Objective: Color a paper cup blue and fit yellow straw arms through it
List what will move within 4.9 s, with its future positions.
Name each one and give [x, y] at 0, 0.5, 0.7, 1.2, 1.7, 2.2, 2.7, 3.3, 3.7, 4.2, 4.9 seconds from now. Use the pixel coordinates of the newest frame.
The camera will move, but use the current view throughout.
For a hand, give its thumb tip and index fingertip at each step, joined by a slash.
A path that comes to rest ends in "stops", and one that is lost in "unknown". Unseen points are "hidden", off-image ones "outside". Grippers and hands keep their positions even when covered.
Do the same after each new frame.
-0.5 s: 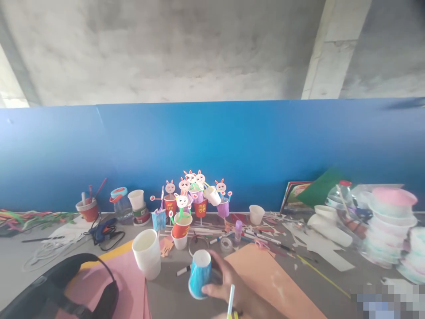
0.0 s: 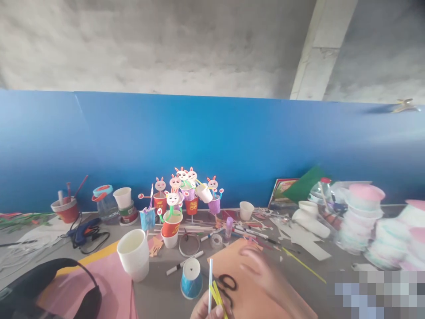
bunch of yellow and white straws: hidden hidden [217, 289] [220, 296] [219, 298] [232, 289] [232, 284] [235, 275] stops
right hand: [243, 268]/[238, 258] [270, 274]/[272, 281] [272, 272]/[275, 279] [241, 307]/[244, 317] [238, 310]/outside [242, 282]/[244, 279] [237, 272]/[237, 268] [234, 272]/[232, 279] [234, 270]/[232, 276] [232, 274]/[231, 280] [233, 272]/[233, 282]

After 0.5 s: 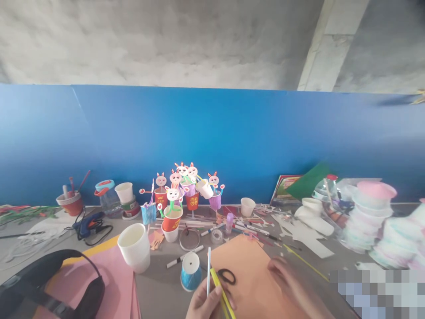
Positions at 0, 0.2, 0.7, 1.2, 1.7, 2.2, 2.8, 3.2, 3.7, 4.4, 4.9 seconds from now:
bunch of yellow and white straws: hidden [215, 284] [218, 290] [217, 292] [230, 283] [230, 279] [234, 270] [234, 273] [234, 275] [233, 273] [238, 278]
right hand: [270, 269]/[271, 277] [271, 268]/[274, 275] [239, 301]/[241, 310] [235, 304]/outside [241, 278]/[242, 274] [236, 267]/[236, 263] [233, 267]/[230, 273] [233, 265]/[230, 270] [231, 269]/[230, 274] [231, 267]/[231, 276] [242, 251]/[238, 273]

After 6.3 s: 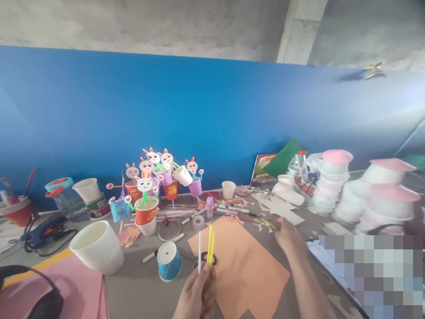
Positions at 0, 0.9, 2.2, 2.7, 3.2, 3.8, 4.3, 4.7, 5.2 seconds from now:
bunch of yellow and white straws: [209, 249] [196, 254] [202, 261] [204, 258] [210, 261] [211, 259] [213, 259] [214, 257] [219, 264]
single yellow straw: [268, 223] [199, 253] [202, 254] [202, 251] [212, 252] [211, 251] [213, 253] [212, 253] [249, 197]
left hand: [209, 259]/[215, 278] [200, 253]/[207, 257] [208, 256]/[215, 262] [211, 262]/[214, 269] [217, 268]/[217, 278] [220, 273]/[222, 283] [217, 273]/[221, 276] [217, 275]/[223, 273] [220, 278]/[227, 277]
right hand: [270, 221]/[272, 220] [207, 256]/[202, 262] [206, 253]/[214, 262] [206, 250]/[211, 260] [214, 237]/[217, 252] [214, 237]/[218, 252] [218, 233]/[222, 250] [218, 233]/[215, 237] [261, 208]/[261, 207]

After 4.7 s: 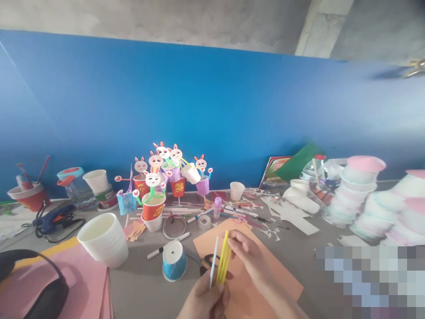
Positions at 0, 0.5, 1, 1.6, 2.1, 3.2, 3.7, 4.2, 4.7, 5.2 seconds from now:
bunch of yellow and white straws: [221, 261] [226, 269] [221, 262] [220, 258] [204, 275] [213, 273] [216, 274] [215, 284] stops
single yellow straw: [226, 261] [265, 201] [266, 216] stops
left hand: [225, 282]/[229, 279] [228, 284]/[233, 283] [226, 279]/[230, 277] [216, 262]/[226, 272] [203, 255]/[219, 266] [220, 274]/[226, 275] [218, 273]/[227, 284] [219, 275]/[234, 291] [220, 283]/[236, 295] [220, 274]/[234, 289]
right hand: [228, 237]/[222, 240] [275, 214]/[273, 213] [219, 252]/[221, 264] [227, 242]/[225, 249] [210, 281]/[194, 270] [212, 265]/[220, 271] [215, 260]/[222, 273] [215, 263]/[222, 273] [213, 266]/[218, 276] [212, 265]/[220, 274]

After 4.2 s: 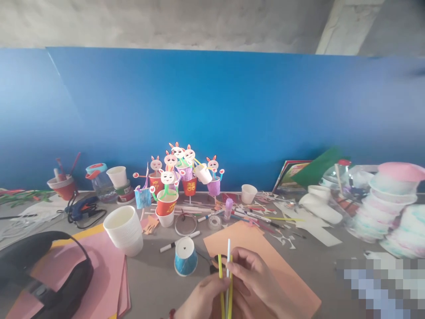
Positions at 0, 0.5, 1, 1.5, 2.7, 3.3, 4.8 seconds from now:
left hand: [231, 275]/[246, 294] [231, 284]/[247, 298] [231, 275]/[245, 292] [232, 268]/[242, 269] [233, 271]/[246, 280] [234, 267]/[245, 274] [235, 263]/[247, 271]
right hand: [226, 263]/[233, 274] [224, 266]/[229, 277] [224, 265]/[231, 275] [225, 260]/[229, 271] [230, 251]/[236, 266] [227, 253]/[234, 267] [225, 256]/[230, 268]

